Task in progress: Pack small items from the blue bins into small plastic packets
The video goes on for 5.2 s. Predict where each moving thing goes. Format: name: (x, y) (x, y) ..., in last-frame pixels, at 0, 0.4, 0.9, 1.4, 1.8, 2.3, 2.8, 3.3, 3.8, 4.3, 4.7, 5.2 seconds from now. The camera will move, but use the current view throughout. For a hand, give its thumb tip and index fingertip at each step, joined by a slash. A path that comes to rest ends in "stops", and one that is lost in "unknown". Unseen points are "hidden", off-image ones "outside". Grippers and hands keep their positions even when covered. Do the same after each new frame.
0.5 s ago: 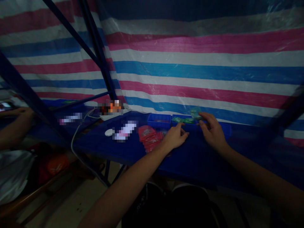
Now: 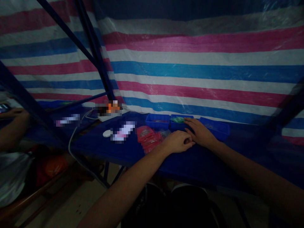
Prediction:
clear bag of red packets: (150, 139) (150, 139) (150, 139) (150, 139) (150, 139) (157, 142) (173, 149) (174, 152) stops
left hand: (194, 144)/(189, 145) (195, 145)/(190, 145) (196, 146)/(191, 146) (196, 143)/(192, 144) (182, 128)/(180, 129) (162, 147)/(156, 131) (180, 157)/(172, 137) (178, 122)/(175, 118) (173, 124)/(176, 122) (174, 124)/(176, 121) (185, 131)/(184, 127) (183, 131)/(184, 131)
right hand: (187, 129)/(182, 122) (186, 132)/(180, 122) (187, 135)/(179, 123) (187, 129)/(184, 118) (181, 138)/(175, 126) (177, 143)/(172, 129) (181, 142)/(174, 134) (187, 136)/(182, 130) (189, 138)/(186, 135) (192, 133)/(187, 131) (192, 127)/(191, 123) (189, 131)/(189, 125)

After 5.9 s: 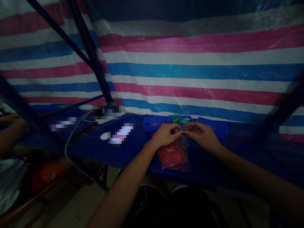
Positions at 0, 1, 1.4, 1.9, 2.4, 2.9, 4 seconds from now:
small clear plastic packet: (183, 134) (183, 131) (185, 130) (183, 127) (204, 126) (208, 127) hidden
small red plastic packet: hidden hidden hidden hidden hidden (175, 139) (184, 127)
left hand: (183, 133)/(184, 133) (182, 130)/(181, 124) (185, 131)/(187, 128) (180, 130)/(182, 128) (175, 124)/(177, 123) (174, 123)/(175, 122) (181, 130)/(182, 126)
right hand: (186, 133)/(186, 128) (187, 131)/(187, 128) (187, 132)/(186, 131) (189, 131)/(184, 127) (203, 123)/(205, 124) (183, 145)/(174, 141) (191, 128)/(193, 121)

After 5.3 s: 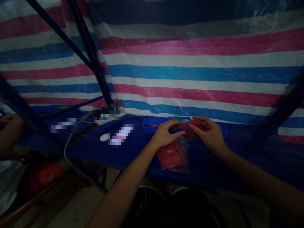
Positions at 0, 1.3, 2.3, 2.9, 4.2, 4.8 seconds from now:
small red plastic packet: (189, 129) (183, 128) (184, 128) (185, 129) (185, 126) (185, 126)
left hand: (185, 134)/(184, 124) (181, 128)/(183, 127) (180, 127)/(182, 128) (182, 130)/(183, 130) stops
right hand: (191, 127)/(194, 118) (188, 130)/(189, 122) (190, 127)/(193, 120) (189, 128)/(189, 127) stops

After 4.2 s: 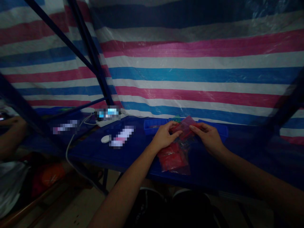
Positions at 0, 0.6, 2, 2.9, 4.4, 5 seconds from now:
small red plastic packet: (186, 127) (186, 128) (151, 114) (156, 118) (157, 126) (156, 126)
left hand: (182, 132)/(181, 127) (182, 132)/(180, 125) (151, 117)/(149, 112) (159, 119)/(157, 116) (164, 125)/(160, 127) (177, 129)/(178, 130)
right hand: (191, 128)/(191, 128) (191, 128)/(191, 128) (190, 128)/(189, 129) (189, 129)/(188, 130) (186, 141)/(182, 138) (186, 139)/(184, 137)

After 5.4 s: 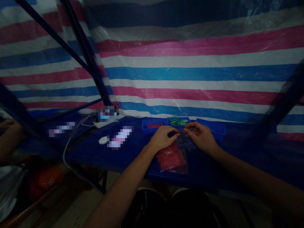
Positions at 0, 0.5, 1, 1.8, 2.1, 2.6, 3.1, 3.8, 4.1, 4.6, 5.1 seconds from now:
small clear plastic packet: (183, 134) (181, 134) (180, 134) (179, 132) (180, 131) (182, 129) (180, 126) (179, 130) (179, 129) (184, 128) (203, 124)
left hand: (180, 136)/(181, 133) (179, 134)/(181, 132) (181, 136)/(180, 138) (178, 133)/(179, 129) (180, 135)/(180, 128) (180, 133)/(184, 127) (178, 132)/(178, 123) (177, 130)/(179, 129) (178, 135)/(178, 126) (178, 132)/(178, 127) (179, 139)/(178, 136)
right hand: (186, 131)/(186, 128) (183, 134)/(183, 129) (183, 135)/(181, 132) (184, 134)/(181, 130) (183, 134)/(181, 130) (185, 132)/(183, 129) (185, 131)/(185, 123) (183, 135)/(179, 134) (184, 133)/(182, 127) (189, 128)/(187, 125) (203, 122)/(203, 122)

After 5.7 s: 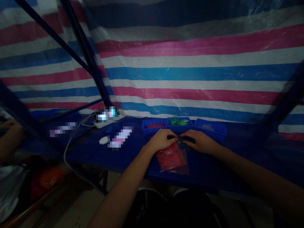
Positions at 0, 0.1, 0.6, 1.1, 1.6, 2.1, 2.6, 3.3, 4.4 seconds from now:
small clear plastic packet: (180, 140) (180, 139) (181, 134) (182, 134) (183, 135) (183, 135) (182, 135) (182, 130) (182, 132)
left hand: (177, 140)/(179, 139) (177, 139)/(179, 139) (179, 135)/(180, 134) (181, 135)/(181, 135) (182, 135)/(182, 134) (181, 136)/(181, 135) (181, 135)/(179, 136) (180, 132)/(181, 128) (180, 134)/(181, 130)
right hand: (185, 144)/(181, 141) (186, 141)/(182, 140) (186, 133)/(184, 130) (185, 134)/(185, 129) (185, 134)/(185, 128) (185, 134)/(186, 129) (185, 134)/(186, 129) (187, 130)/(188, 123) (186, 132)/(184, 131)

